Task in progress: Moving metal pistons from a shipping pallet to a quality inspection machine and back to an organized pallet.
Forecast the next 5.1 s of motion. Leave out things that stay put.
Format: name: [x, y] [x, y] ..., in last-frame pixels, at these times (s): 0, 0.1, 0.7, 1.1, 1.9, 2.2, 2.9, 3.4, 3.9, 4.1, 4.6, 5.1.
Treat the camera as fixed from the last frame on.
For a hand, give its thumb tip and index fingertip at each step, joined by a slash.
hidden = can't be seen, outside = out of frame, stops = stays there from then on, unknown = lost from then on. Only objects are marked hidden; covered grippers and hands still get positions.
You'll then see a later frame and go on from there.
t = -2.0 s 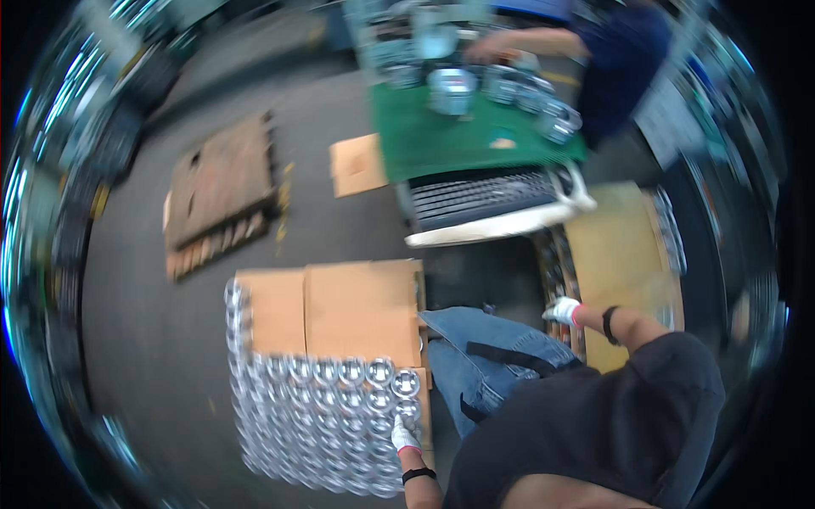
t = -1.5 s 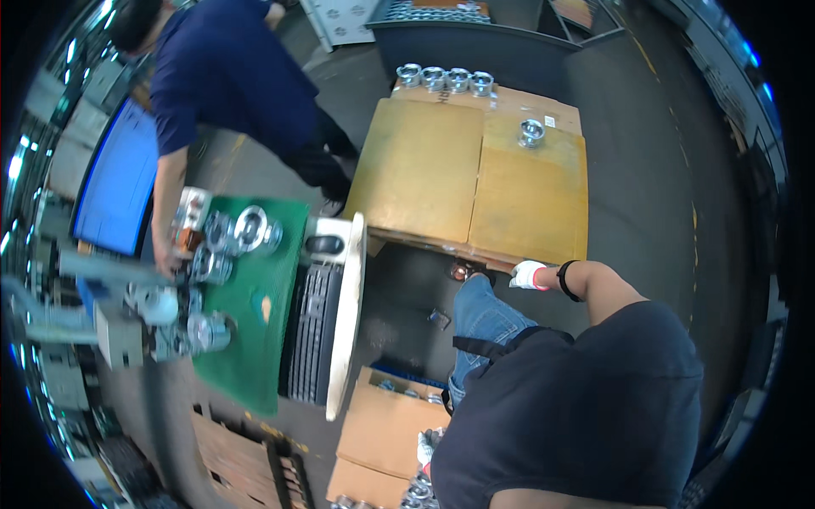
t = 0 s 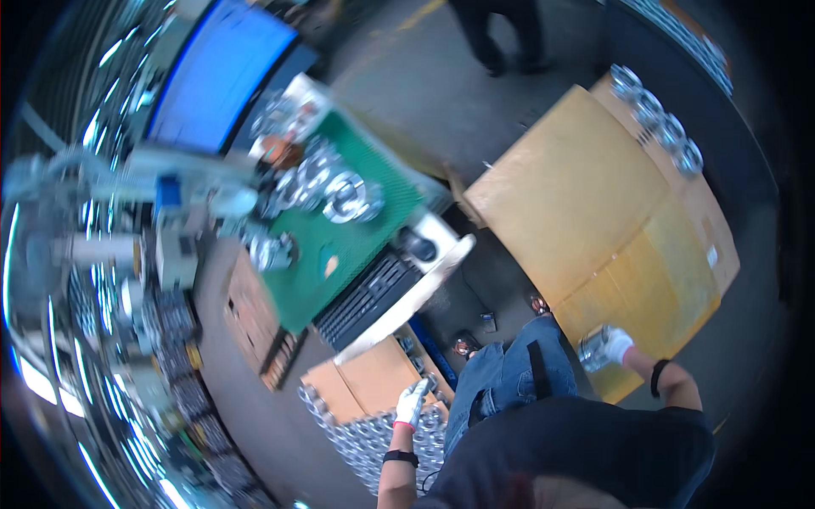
shiny metal piston: [270, 251] [270, 251] [270, 251] [270, 251] [281, 263] [280, 299] [319, 382] [299, 377] [245, 370] [243, 370] [260, 369] [273, 325]
shiny metal piston: [597, 349] [581, 350] [289, 400] [242, 375] [348, 280] [300, 264] [267, 252] [261, 257] [267, 253] stops
left hand: [424, 384]/[428, 383] [422, 414]/[426, 414] [316, 383]/[327, 367] [256, 373]/[266, 352] [281, 255]/[288, 249] [299, 300]/[291, 280] [328, 388]/[328, 382] [311, 379]/[314, 372] [258, 371]/[260, 363] [257, 372]/[258, 364] [274, 372]/[277, 363] [319, 383]/[327, 375]
right hand: [596, 354]/[595, 338] [589, 349]/[591, 332] [329, 388]/[325, 375] [280, 340]/[289, 337] [369, 265]/[371, 261] [309, 252]/[315, 243] [262, 247]/[269, 231] [266, 269]/[251, 249] [341, 320]/[337, 298] [347, 328]/[349, 308] [279, 346]/[286, 349] [287, 330]/[288, 322]

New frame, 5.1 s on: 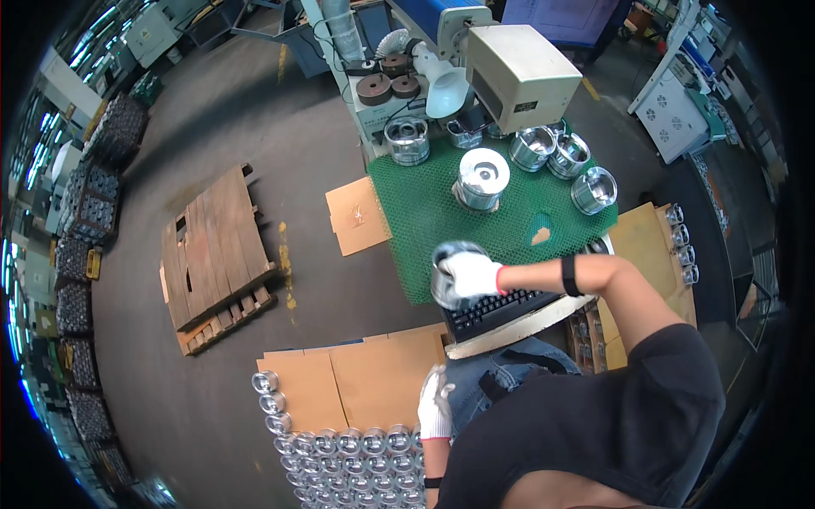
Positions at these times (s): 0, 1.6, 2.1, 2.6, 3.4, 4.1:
shiny metal piston: [458, 275] [419, 174] stops
shiny metal piston: [481, 178] [481, 178] [481, 178] [481, 178] [468, 326] [428, 394]
shiny metal piston: [593, 191] [526, 300] [423, 308] [563, 270] [484, 185] [474, 180]
left hand: [435, 379]/[438, 369] [417, 343]/[426, 335] [363, 337]/[379, 304] [476, 240]/[469, 232] [470, 334]/[437, 318] [426, 399]/[400, 388]
right hand: [450, 290]/[448, 280] [526, 311]/[521, 297] [456, 275]/[445, 288] [574, 262]/[558, 263] [492, 175]/[493, 170] [467, 194]/[466, 158]

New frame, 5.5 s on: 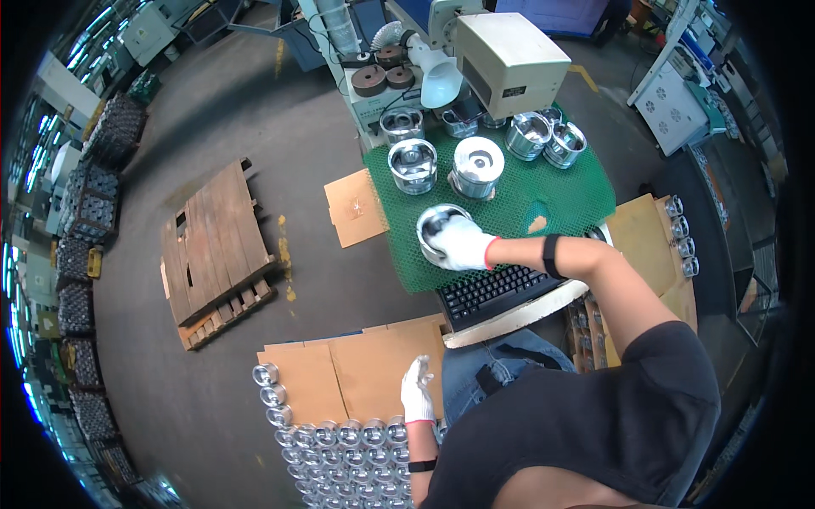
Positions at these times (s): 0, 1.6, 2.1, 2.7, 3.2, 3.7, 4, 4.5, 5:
shiny metal piston: [446, 234] [422, 208] stops
shiny metal piston: [476, 167] [476, 167] [476, 167] [476, 167] [505, 222] [425, 367] [422, 386] [438, 326] [508, 327]
shiny metal piston: [564, 145] [526, 278] [426, 288] [585, 256] [550, 203] [474, 169] [470, 170] [477, 166] [477, 166]
left hand: [415, 364]/[421, 358] [422, 338]/[424, 328] [388, 314]/[388, 286] [479, 205]/[469, 203] [505, 241]/[465, 212] [427, 373]/[394, 367] [423, 394]/[394, 386] [431, 338]/[426, 324] [489, 340]/[494, 327]
right hand: [441, 256]/[440, 248] [525, 287]/[516, 278] [459, 257]/[450, 268] [592, 253]/[584, 253] [557, 190]/[550, 185] [474, 159]/[474, 156] [471, 179]/[465, 143] [481, 219]/[483, 182] [520, 293]/[508, 305]

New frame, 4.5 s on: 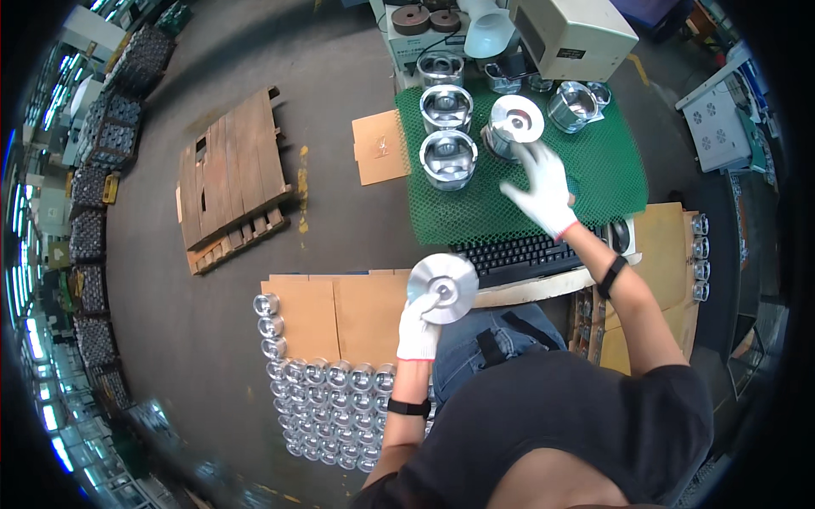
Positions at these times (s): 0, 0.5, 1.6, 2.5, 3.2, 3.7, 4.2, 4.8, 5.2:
shiny metal piston: [442, 289] [512, 305] [489, 200] [483, 205] stops
shiny metal piston: [513, 126] [513, 126] [513, 126] [513, 126] [513, 126] [513, 126] [509, 134] [398, 327] [408, 342]
shiny metal piston: [572, 107] [572, 107] [572, 107] [583, 232] [457, 249] [597, 234] [583, 190] [509, 132] [505, 133]
left hand: [433, 299]/[430, 283] [490, 312]/[498, 300] [459, 254]/[468, 250] [418, 321]/[422, 314] [393, 254]/[418, 232] [561, 207]/[549, 168] [530, 153]/[511, 109] [383, 346]/[377, 322] [386, 361]/[384, 336]
right hand: [507, 186]/[516, 147] [532, 272]/[517, 281] [506, 230]/[497, 210] [580, 229]/[579, 225] [507, 217]/[489, 226] [589, 237]/[581, 230] [597, 179]/[590, 176] [511, 122]/[511, 116] [494, 142]/[496, 104]

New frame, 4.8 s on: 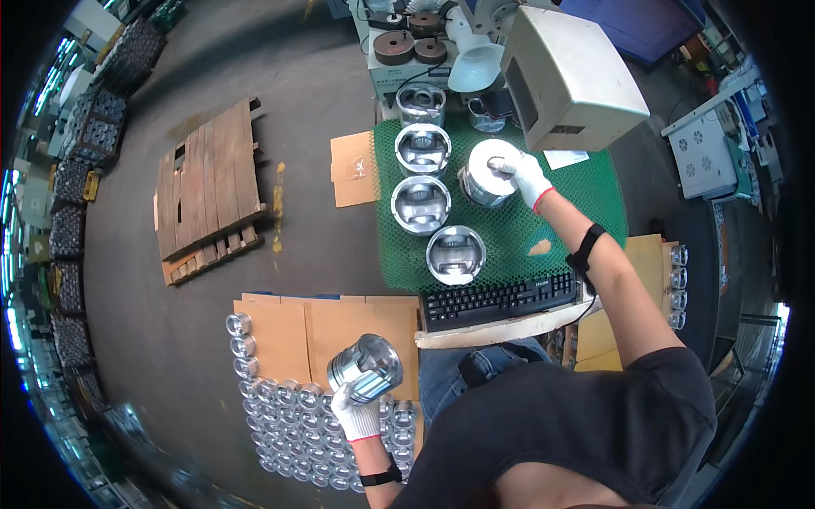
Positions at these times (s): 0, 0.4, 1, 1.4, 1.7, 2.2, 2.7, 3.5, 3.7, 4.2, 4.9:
shiny metal piston: [423, 150] [423, 150] [423, 150] [423, 150] [423, 150] [423, 150] [423, 150] [424, 150] [417, 152] [337, 325] outside
shiny metal piston: [420, 205] [420, 205] [420, 205] [420, 205] [420, 205] [420, 205] [420, 205] [424, 206] [420, 207] [382, 356] [483, 501]
shiny metal piston: [456, 255] [456, 255] [456, 255] [456, 255] [456, 255] [451, 259] [475, 273] [553, 361] [564, 374] [583, 398] [554, 361]
shiny metal piston: [365, 369] [375, 384] [460, 344] [512, 350] [505, 343] [459, 324] [473, 329] [537, 385] [546, 393] [563, 407] [555, 382]
left hand: [350, 387]/[345, 363] [353, 402]/[353, 375] [470, 385]/[416, 320] [464, 355]/[433, 310] [467, 322]/[498, 319] [440, 290]/[464, 289] [430, 298]/[444, 304] [423, 175]/[432, 155] [421, 177]/[420, 163] [369, 334]/[352, 315] outside
right hand: [493, 163]/[494, 155] [473, 187]/[479, 147] [500, 304]/[479, 306] [546, 305]/[515, 314] [482, 381]/[498, 360] [465, 312]/[454, 274] [482, 307]/[467, 284] [572, 397]/[580, 391] [565, 407]/[574, 401] [565, 397]/[569, 391] [552, 377]/[550, 367]

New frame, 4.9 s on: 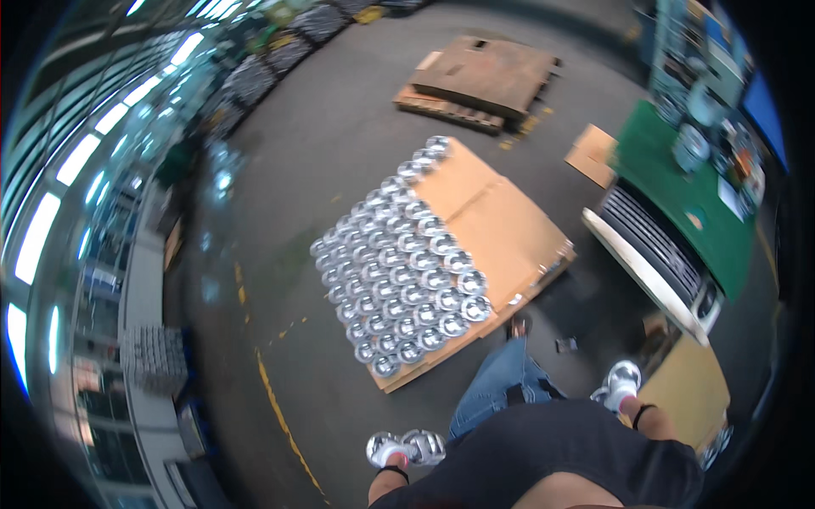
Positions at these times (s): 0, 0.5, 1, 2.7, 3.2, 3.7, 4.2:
shiny metal piston: [386, 450] [374, 508] [331, 502] hidden [244, 215] [280, 163] [351, 102]
shiny metal piston: [423, 448] [394, 485] [363, 494] hidden [258, 225] [292, 176] [355, 120]
shiny metal piston: [623, 378] [574, 347] [467, 387] [300, 338] [300, 253] [304, 231] [327, 197]
shiny metal piston: [605, 400] [564, 382] [457, 417] [294, 344] [297, 249] [305, 228] [334, 189]
left hand: [410, 446]/[391, 438] [383, 493]/[382, 493] [346, 490]/[327, 487] [247, 278]/[248, 270] [260, 223]/[261, 218] [289, 170]/[290, 169] [353, 114]/[359, 108]
right hand: [610, 391]/[614, 383] [571, 377]/[571, 356] [456, 413]/[464, 393] [291, 346]/[303, 348] [295, 252]/[304, 257] [298, 231]/[305, 240] [332, 191]/[336, 202]

